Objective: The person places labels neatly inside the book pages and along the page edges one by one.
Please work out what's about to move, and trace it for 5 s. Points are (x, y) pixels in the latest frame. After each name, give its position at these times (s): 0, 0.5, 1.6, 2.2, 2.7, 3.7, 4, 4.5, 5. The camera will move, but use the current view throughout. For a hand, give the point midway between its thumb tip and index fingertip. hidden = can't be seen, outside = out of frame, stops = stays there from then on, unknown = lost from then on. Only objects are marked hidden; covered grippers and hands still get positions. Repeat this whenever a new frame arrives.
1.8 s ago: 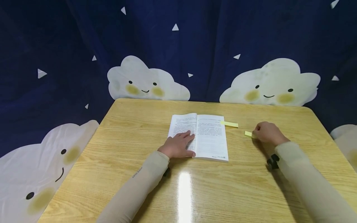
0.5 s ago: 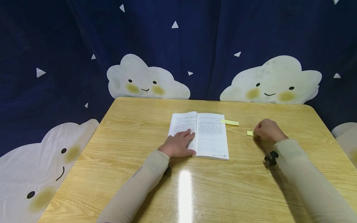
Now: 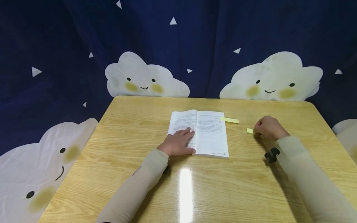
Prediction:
yellow sticky label: (250, 131) (251, 130) (251, 130) (251, 130) (251, 129) (252, 129) (252, 127) (253, 125) (244, 125)
right hand: (258, 132) (258, 132) (257, 132) (257, 131) (256, 130) (257, 129) (258, 129) (259, 126) (248, 124)

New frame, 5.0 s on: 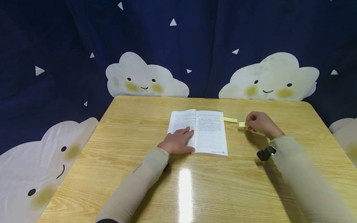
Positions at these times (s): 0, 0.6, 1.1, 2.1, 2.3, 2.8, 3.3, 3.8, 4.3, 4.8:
yellow sticky label: (243, 125) (226, 127) (223, 129) (223, 130) (223, 130) (227, 131) (227, 131) (225, 132) (225, 132) (230, 131)
right hand: (247, 124) (229, 127) (226, 129) (226, 130) (226, 130) (226, 131) (228, 132) (228, 134) (226, 133) (230, 131)

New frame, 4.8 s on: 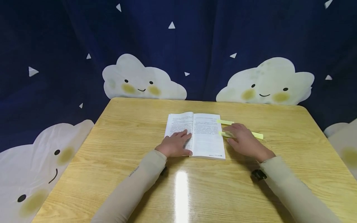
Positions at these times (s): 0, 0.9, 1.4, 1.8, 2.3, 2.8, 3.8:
yellow sticky label: (257, 135) (257, 135) (249, 133) stops
right hand: (228, 134) (256, 126) (255, 133) stops

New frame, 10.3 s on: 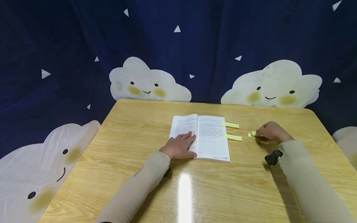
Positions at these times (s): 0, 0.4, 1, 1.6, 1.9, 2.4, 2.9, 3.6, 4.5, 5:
yellow sticky label: (254, 133) (254, 133) (254, 133) (254, 133) (254, 133) (253, 134) (243, 138) (230, 145) (226, 149) (226, 150)
right hand: (258, 138) (257, 136) (258, 136) (259, 136) (258, 136) (259, 136) (247, 138) (234, 145) (229, 148) (229, 149)

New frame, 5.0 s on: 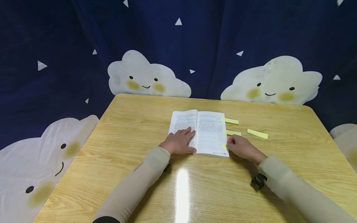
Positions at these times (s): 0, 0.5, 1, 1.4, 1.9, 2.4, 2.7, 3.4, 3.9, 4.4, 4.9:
right hand: (228, 145) (230, 146) (229, 147) (229, 149) (230, 150) (231, 151) (230, 153) (232, 150) (231, 147) (228, 145) (229, 142)

